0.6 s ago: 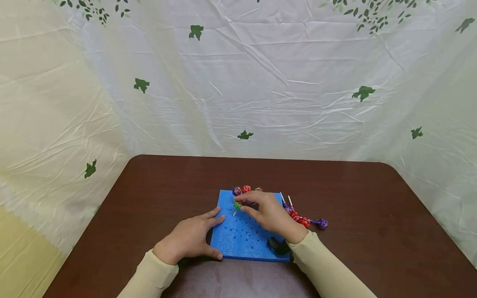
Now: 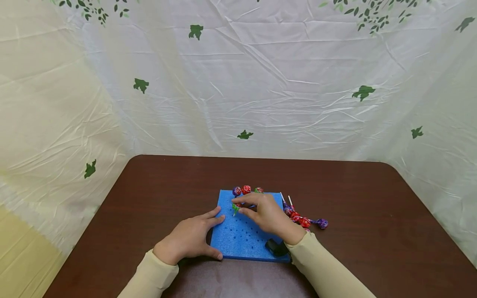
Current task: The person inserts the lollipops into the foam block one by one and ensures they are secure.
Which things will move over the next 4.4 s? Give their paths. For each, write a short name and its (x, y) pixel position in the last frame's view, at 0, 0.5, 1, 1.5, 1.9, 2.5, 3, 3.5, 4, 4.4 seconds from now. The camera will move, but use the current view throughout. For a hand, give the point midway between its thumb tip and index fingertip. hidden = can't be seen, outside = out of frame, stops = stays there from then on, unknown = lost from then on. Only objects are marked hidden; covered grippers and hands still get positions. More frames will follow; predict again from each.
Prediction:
purple lollipop: (321, 223) (321, 223) (321, 223) (321, 223) (321, 223) (321, 223) (321, 223) (322, 223) (324, 219) (320, 210)
right hand: (244, 204) (244, 203) (244, 204) (246, 204) (259, 201) (310, 200) (328, 209) (325, 218) (329, 217) (325, 210)

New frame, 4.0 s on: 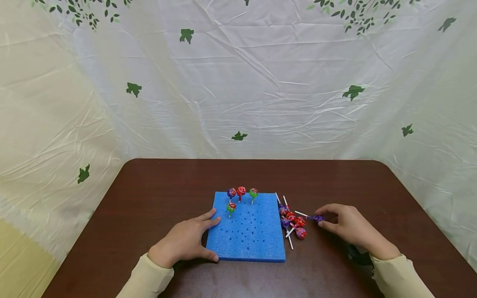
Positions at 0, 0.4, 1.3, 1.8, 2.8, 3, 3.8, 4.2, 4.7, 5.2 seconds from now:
purple lollipop: (317, 219) (313, 210) (278, 190) (268, 191) (265, 193) stops
right hand: (323, 216) (318, 209) (285, 188) (275, 188) (271, 191) (271, 191) (270, 193) (270, 193) (283, 193) (304, 207)

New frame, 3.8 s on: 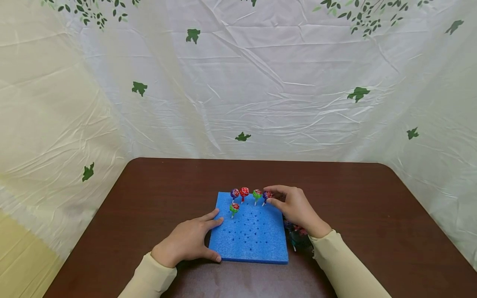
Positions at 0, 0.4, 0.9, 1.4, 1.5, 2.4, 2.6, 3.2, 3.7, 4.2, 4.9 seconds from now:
red lollipop: (302, 224) (302, 224) (302, 224) (302, 224) (302, 224) (304, 220) (304, 220) (309, 214) (304, 207) (291, 204) (267, 198)
right hand: (273, 194) (273, 194) (287, 194) (308, 208) (309, 211) (309, 215) (310, 217) (315, 213) (309, 207) (297, 203) (273, 198)

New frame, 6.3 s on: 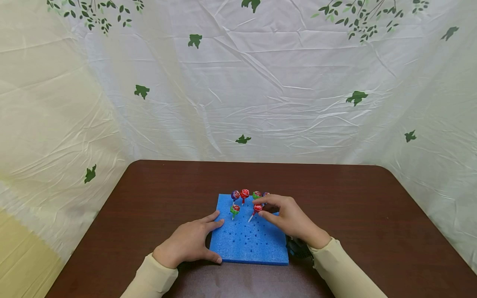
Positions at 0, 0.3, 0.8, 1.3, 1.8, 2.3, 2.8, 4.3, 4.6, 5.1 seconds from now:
right hand: (264, 207) (264, 208) (263, 210) (261, 213) (260, 212) (258, 212) (260, 208) (304, 218) (303, 225) (304, 230)

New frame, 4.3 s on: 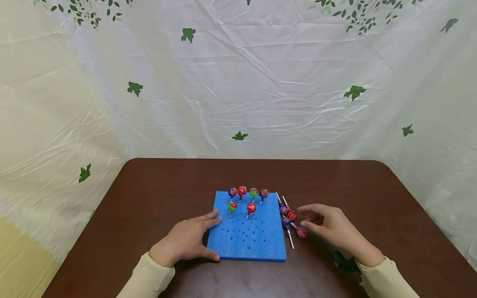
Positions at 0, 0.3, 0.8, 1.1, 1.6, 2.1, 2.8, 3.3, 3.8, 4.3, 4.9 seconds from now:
pink lollipop: (301, 233) (301, 233) (302, 230) (308, 220) (294, 207) (287, 203) (272, 203) (252, 206) (239, 214) (238, 215) (235, 217)
right hand: (305, 216) (304, 223) (305, 228) (312, 220) (300, 208) (293, 202) (277, 203) (258, 207) (244, 213) stops

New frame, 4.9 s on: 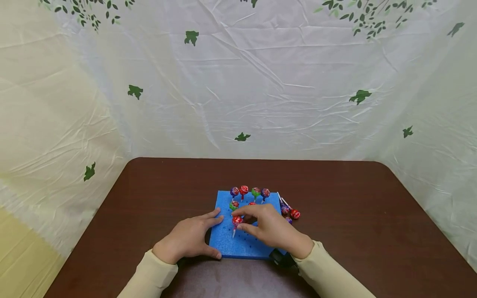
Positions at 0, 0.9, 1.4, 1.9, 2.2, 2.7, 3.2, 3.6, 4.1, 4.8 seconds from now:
pink lollipop: (237, 221) (236, 226) (235, 230) (237, 243) (235, 229) stops
red lollipop: (295, 214) (295, 214) (295, 214) (295, 214) (295, 214) (295, 214) (295, 214) (295, 214) (285, 211) (289, 208)
right hand: (243, 221) (244, 227) (246, 236) (244, 255) (259, 235) (282, 218) (311, 215) (294, 206) stops

